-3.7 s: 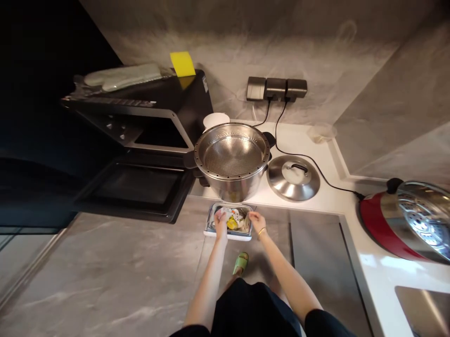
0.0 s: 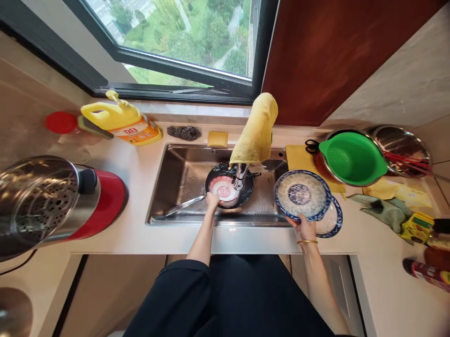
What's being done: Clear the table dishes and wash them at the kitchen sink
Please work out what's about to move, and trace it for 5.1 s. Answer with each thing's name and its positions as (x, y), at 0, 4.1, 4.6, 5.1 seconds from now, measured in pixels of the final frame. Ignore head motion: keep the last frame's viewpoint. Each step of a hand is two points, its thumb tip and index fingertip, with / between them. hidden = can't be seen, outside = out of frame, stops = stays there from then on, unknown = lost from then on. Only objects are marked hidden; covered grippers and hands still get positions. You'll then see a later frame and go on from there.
blue-and-white plate with floral center: (302, 195) (309, 209) stops
pink patterned bowl: (224, 191) (262, 199) stops
black frying pan with steel handle: (230, 185) (223, 182) (218, 179) (218, 179)
left hand: (219, 193)/(216, 190) (193, 204)/(193, 201) (219, 195)/(223, 190) (241, 194)/(246, 194)
right hand: (296, 213)/(298, 207) (239, 192)/(242, 190) (234, 186)/(233, 186) (302, 210)/(298, 203)

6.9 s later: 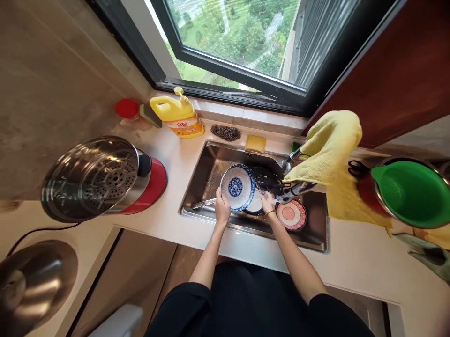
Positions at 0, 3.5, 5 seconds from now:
blue-and-white plate with floral center: (236, 187) (262, 198) (257, 198)
yellow-green sponge: (295, 149) (254, 186) (254, 188)
left hand: (224, 195)/(221, 186) (246, 191)/(247, 185) (246, 190)/(248, 182)
right hand: (260, 197)/(261, 193) (253, 186)/(254, 182) (253, 186)/(255, 180)

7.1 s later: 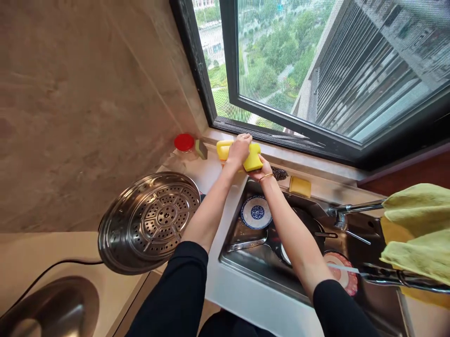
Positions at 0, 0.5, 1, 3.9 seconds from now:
blue-and-white plate with floral center: (257, 213) (257, 213) hidden (307, 249)
yellow-green sponge: (252, 157) (262, 169) (282, 227) (342, 274)
left hand: (246, 143)/(254, 135) (244, 160)/(250, 152) unknown
right hand: (257, 153)/(251, 152) (267, 168)/(260, 166) (288, 223)/(281, 222) (337, 264)/(333, 260)

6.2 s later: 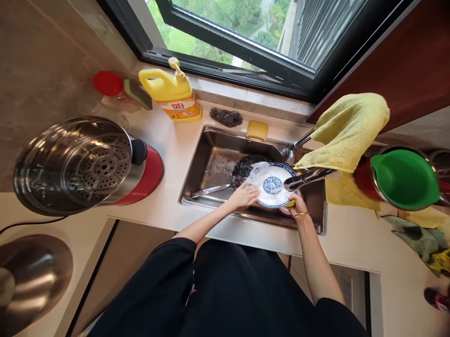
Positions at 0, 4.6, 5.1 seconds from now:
blue-and-white plate with floral center: (272, 185) (263, 191) (264, 192)
yellow-green sponge: (291, 202) hidden (257, 174)
left hand: (260, 200)/(265, 194) (250, 181)/(250, 179) (250, 179)/(254, 180)

